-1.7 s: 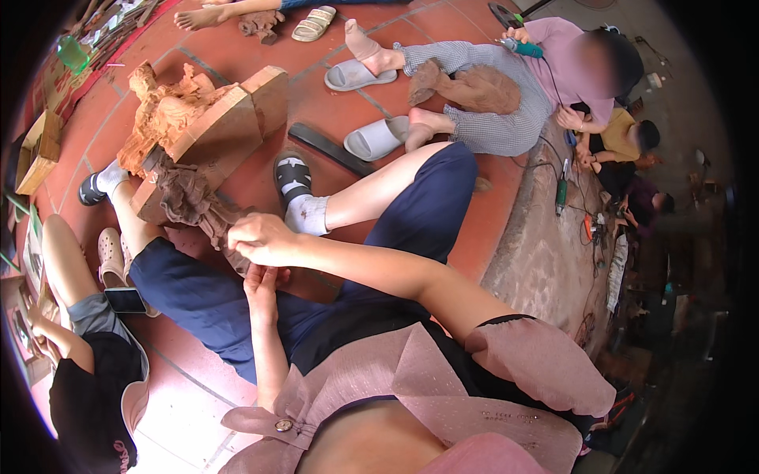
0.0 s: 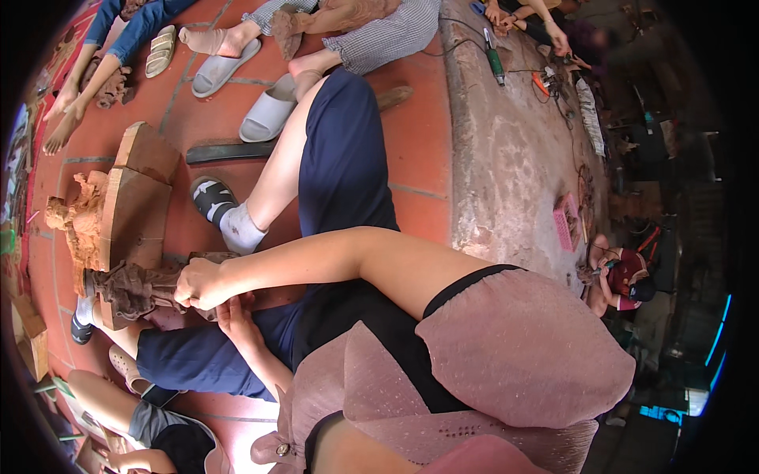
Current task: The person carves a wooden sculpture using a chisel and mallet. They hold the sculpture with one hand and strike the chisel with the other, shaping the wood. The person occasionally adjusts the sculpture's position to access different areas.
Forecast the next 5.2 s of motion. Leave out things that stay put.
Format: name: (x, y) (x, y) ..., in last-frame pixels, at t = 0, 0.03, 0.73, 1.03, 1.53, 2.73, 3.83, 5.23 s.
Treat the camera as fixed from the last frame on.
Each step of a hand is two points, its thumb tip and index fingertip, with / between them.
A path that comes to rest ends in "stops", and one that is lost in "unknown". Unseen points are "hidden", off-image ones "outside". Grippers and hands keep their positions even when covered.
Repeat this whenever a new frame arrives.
flat steel chisel: hidden hidden (199, 288) (204, 285) (199, 280) (197, 275) (195, 289) (213, 257)
right hand: (193, 300)/(191, 302) (194, 299)/(192, 301) (200, 295)/(195, 294) (199, 296)/(196, 295) (197, 292)/(192, 290) (198, 288)/(195, 292) (195, 300)/(191, 298) (214, 259)/(206, 260)

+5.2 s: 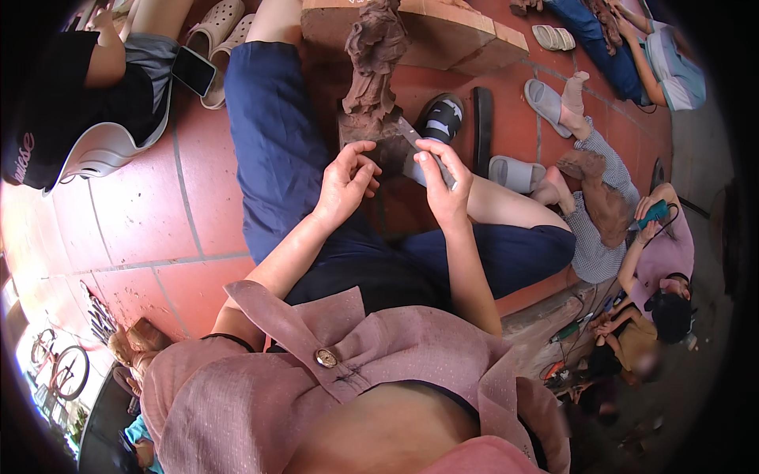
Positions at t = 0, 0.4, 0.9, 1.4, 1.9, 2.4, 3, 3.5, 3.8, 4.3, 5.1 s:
flat steel chisel: (426, 152) (426, 159) (410, 152) (431, 148) (406, 165) (380, 161) (370, 149) stops
left hand: (372, 165)/(373, 148) (374, 164)/(379, 152) (377, 163)/(381, 153) (381, 168)/(384, 151) (387, 176)/(386, 134) (397, 190)/(381, 138) (371, 167)/(374, 141) (369, 172)/(373, 156) stops
right hand: (423, 153)/(421, 144) (408, 144)/(404, 137) (400, 143)/(394, 134) (424, 150)/(421, 139) (391, 157)/(394, 139) (386, 154)/(379, 135) (362, 151)/(365, 136) (360, 155)/(362, 140) (358, 155)/(362, 140) (362, 152)/(365, 138) (365, 153)/(366, 140)

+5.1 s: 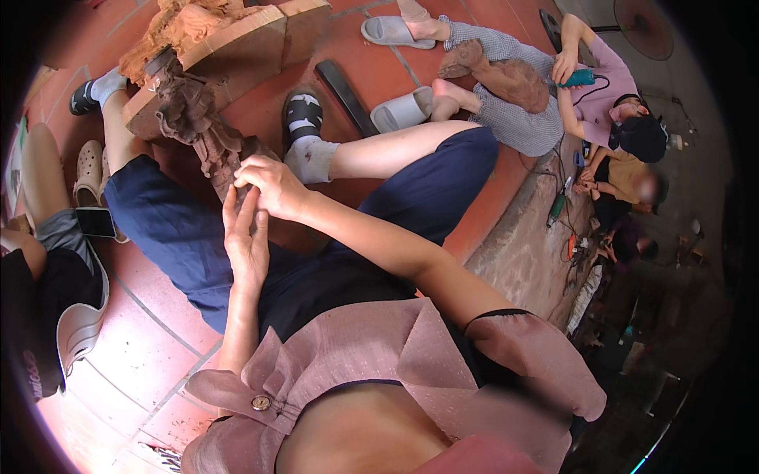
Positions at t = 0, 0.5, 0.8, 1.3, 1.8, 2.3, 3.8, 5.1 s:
flat steel chisel: (245, 192) (249, 186) (250, 186) (249, 184) (250, 189) (250, 188) (299, 197) (263, 149)
left hand: (259, 213)/(252, 190) (265, 209)/(255, 186) (267, 211)/(256, 188) (265, 208)/(252, 185) (263, 210)/(251, 187) (261, 211)/(250, 187) (278, 192)/(284, 203) (271, 190)/(250, 149)
right hand: (249, 195)/(240, 186) (253, 188)/(242, 180) (257, 187)/(244, 180) (257, 183)/(243, 177) (255, 187)/(244, 180) (253, 188)/(244, 182) (287, 196)/(283, 188) (265, 147)/(258, 143)

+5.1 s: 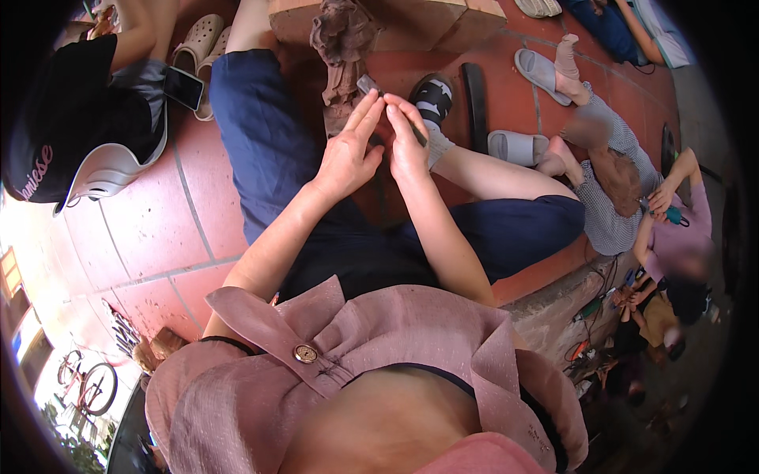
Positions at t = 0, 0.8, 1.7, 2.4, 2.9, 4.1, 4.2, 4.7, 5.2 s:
flat steel chisel: (393, 110) (399, 122) (398, 116) (402, 126) (399, 117) (394, 110) (400, 119) (414, 119) (377, 115)
left hand: (380, 150)/(382, 104) (378, 159)/(386, 108) (383, 158)/(385, 109) (384, 161)/(383, 112) (387, 158)/(383, 108) (387, 152)/(390, 106) (387, 158)/(392, 112) (363, 130)/(367, 99) (358, 122)/(361, 117)
right hand: (395, 110)/(390, 102) (396, 116)/(390, 109) (395, 114)/(390, 105) (399, 123)/(393, 114) (397, 115)/(391, 105) (398, 110)/(390, 101) (400, 113)/(392, 105) (407, 113)/(405, 101) (350, 111)/(362, 84)

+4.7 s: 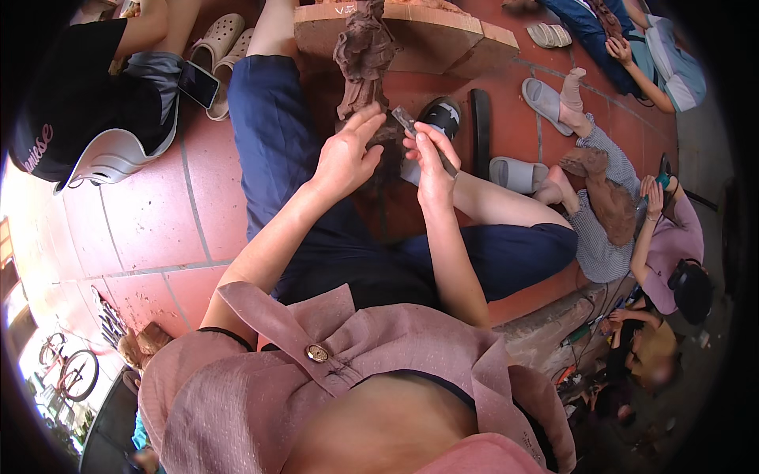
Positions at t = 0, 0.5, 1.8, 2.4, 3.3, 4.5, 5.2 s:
dark brown carved wooden figurine: (364, 85) (364, 85) (364, 85) (364, 85) (364, 85) (370, 86) (388, 80)
flat steel chisel: (425, 141) (391, 134) (374, 132) (368, 149) (332, 217) outside outside
left hand: (374, 147)/(381, 117) (371, 139)/(374, 134) (383, 156)/(381, 164) (378, 164)/(380, 167) (333, 227)/(344, 231) (372, 52)/(363, 51) (396, 54)/(391, 48)
right hand: (418, 134)/(417, 123) (365, 127)/(379, 103) (362, 128)/(376, 104) (371, 143)/(373, 123) (328, 211)/(313, 199) outside outside

